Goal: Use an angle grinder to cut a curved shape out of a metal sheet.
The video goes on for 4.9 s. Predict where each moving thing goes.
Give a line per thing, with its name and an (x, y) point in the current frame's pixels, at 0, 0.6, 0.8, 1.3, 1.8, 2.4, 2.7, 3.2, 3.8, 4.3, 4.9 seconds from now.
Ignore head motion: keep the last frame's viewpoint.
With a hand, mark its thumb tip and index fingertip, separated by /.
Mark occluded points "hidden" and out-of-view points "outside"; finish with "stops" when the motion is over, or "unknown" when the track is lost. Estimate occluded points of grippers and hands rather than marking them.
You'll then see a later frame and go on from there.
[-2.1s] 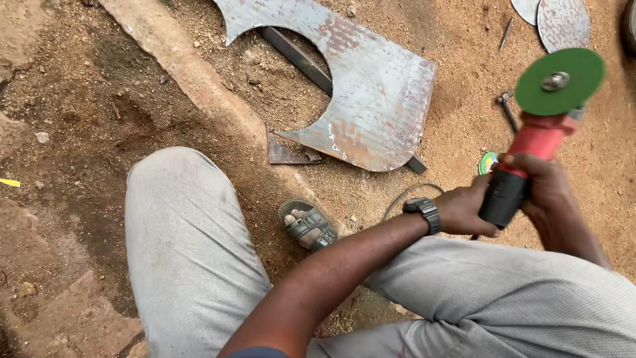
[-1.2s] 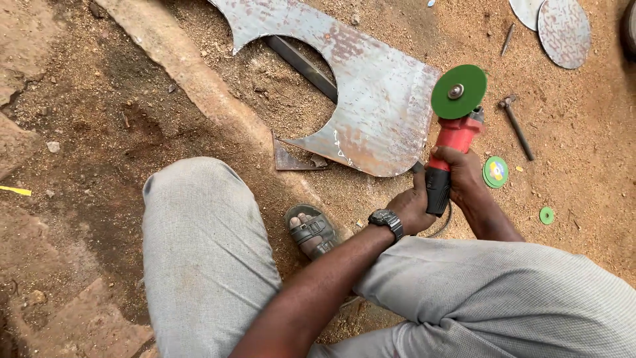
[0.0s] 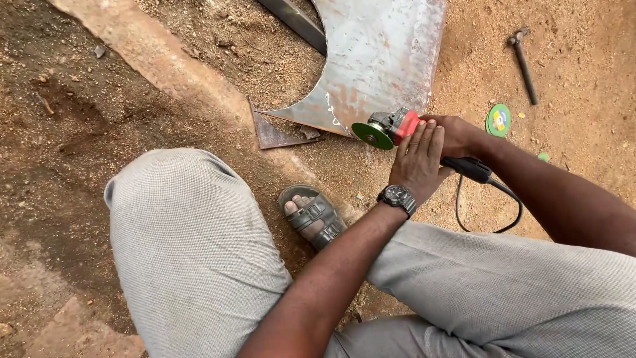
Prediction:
red angle grinder with green disc: (411, 129) (408, 130) (408, 130) (405, 127) (405, 126) (402, 125) stops
left hand: (452, 172)/(440, 126) (448, 171)/(434, 125) (448, 172)/(433, 126) (444, 166)/(431, 122) (443, 169)/(431, 123) (439, 168)/(427, 122) (439, 171)/(427, 121) (430, 170)/(428, 124) (425, 173)/(428, 123) (418, 178)/(424, 126) (414, 176)/(424, 124)
right hand: (420, 145)/(419, 123) (414, 145)/(415, 125) (414, 145)/(415, 126) (412, 144)/(411, 125) (412, 143)/(412, 126) (409, 143)/(408, 119) (408, 141)/(410, 126) (409, 144)/(407, 130) (403, 148)/(406, 137) (401, 146)/(400, 141) (398, 145)/(397, 142)

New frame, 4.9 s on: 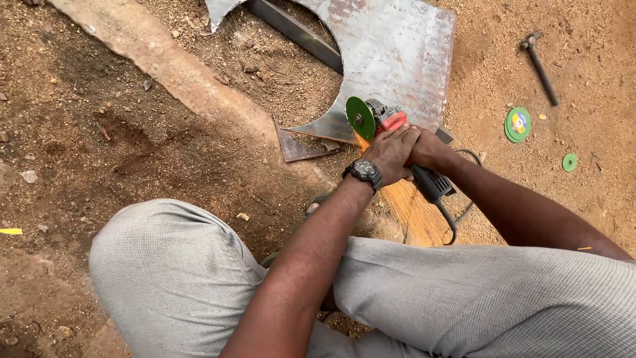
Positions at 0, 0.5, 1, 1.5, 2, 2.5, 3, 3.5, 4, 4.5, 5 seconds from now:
red angle grinder with green disc: (396, 126) (398, 126) (422, 124) (439, 144) (479, 166) (470, 172) (422, 159) (408, 158) stops
metal sheet with curved cutouts: (350, 14) (350, 14) (350, 14) outside (319, 7) (294, 37) (267, 54) stops
left hand: (411, 180)/(417, 128) (405, 182)/(418, 132) (421, 169)/(427, 134) (329, 134)/(310, 115) (336, 153)/(309, 150) (349, 173)/(323, 171) (414, 230)/(419, 200) (441, 214)/(436, 163) (447, 205)/(440, 157) (444, 203)/(434, 154) (440, 206)/(435, 154)
right hand: (395, 149)/(395, 146) (392, 151)/(392, 148) (418, 137)/(419, 128) (429, 166)/(441, 150) (459, 185)/(475, 171) (458, 194)/(470, 177) (422, 186)/(430, 157) (419, 180)/(418, 164) (416, 172)/(411, 157) (418, 172)/(414, 161) (418, 177)/(413, 165)

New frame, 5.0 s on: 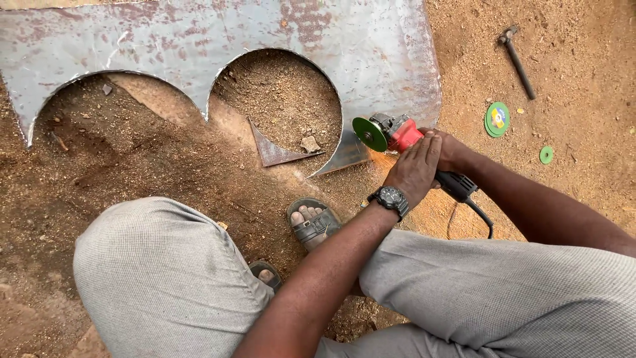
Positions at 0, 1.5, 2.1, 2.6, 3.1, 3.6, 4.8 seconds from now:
red angle grinder with green disc: (408, 138) (406, 135) (408, 131) (407, 130) (404, 129) stops
left hand: (440, 186)/(437, 134) (438, 182)/(435, 129) (435, 181)/(436, 128) (432, 181)/(433, 127) (431, 178)/(433, 126) (429, 178)/(432, 126) (420, 178)/(431, 127)

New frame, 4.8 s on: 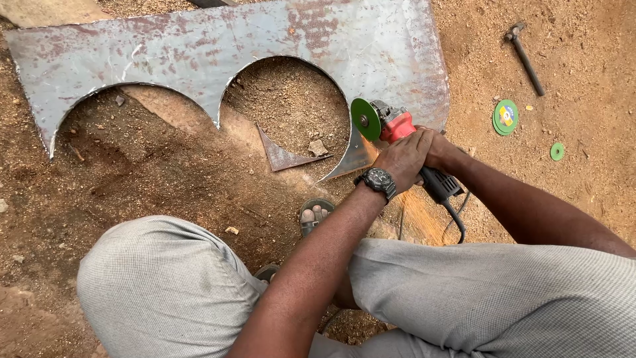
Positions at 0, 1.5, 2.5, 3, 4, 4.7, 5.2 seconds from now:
red angle grinder with green disc: (400, 129) (397, 128) (398, 126) (431, 138) (446, 168) (449, 162) (444, 160)
left hand: (420, 181)/(429, 130) (416, 185)/(428, 129) (412, 179)/(425, 126) (456, 207)/(464, 148) (502, 196)/(476, 155) (491, 176)/(472, 145) (480, 174)/(465, 144)
right hand: (404, 161)/(402, 150) (400, 148)/(403, 147) (398, 151)/(400, 144) (434, 160)/(434, 150) (464, 181)/(463, 159) (471, 178)/(464, 152) (467, 172)/(457, 148)

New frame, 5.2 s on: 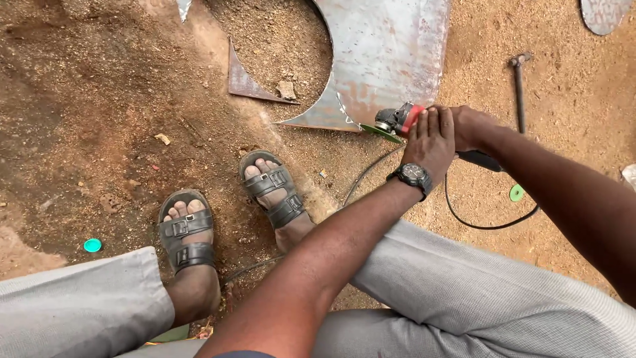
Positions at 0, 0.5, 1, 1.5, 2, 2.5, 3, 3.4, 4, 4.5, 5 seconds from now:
right hand: (433, 141)/(431, 118) (431, 138)/(432, 117) (428, 143)/(430, 118) (429, 143)/(430, 120) (432, 146)/(432, 112) (428, 143)/(427, 126) (427, 145)/(426, 123) (427, 145)/(427, 128) (427, 144)/(428, 126) (425, 145)/(426, 124) (424, 146)/(421, 128)

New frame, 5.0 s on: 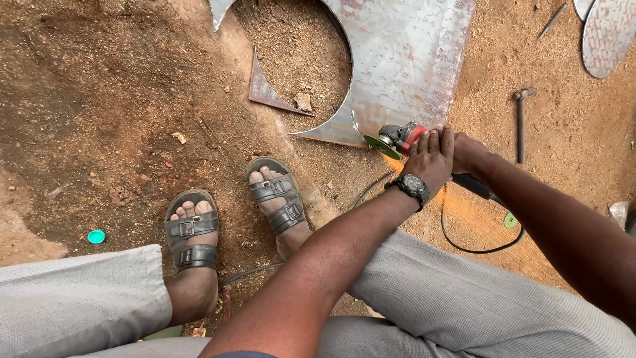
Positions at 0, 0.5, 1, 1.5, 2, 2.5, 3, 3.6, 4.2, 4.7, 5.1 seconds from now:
red angle grinder with green disc: (415, 141) (414, 138) (411, 137) (409, 135) (407, 135) (407, 135) (406, 135) (404, 134) (402, 132) stops
left hand: (448, 165)/(446, 122) (444, 167)/(445, 122) (441, 174)/(443, 123) (436, 177)/(442, 122) (431, 179)/(440, 123) (426, 180)/(438, 122) (421, 180)/(439, 122) (415, 179)/(436, 123) (413, 176)/(433, 121) (406, 173)/(433, 116) (404, 173)/(431, 117)
right hand: (432, 165)/(430, 148) (427, 160)/(425, 139) (425, 162)/(424, 144) (420, 164)/(422, 147) (416, 166)/(420, 154) (412, 171)/(413, 152) (412, 173)/(415, 150) (408, 171)/(410, 148) (406, 169)/(409, 151) (404, 166)/(404, 151) (402, 165)/(404, 156)

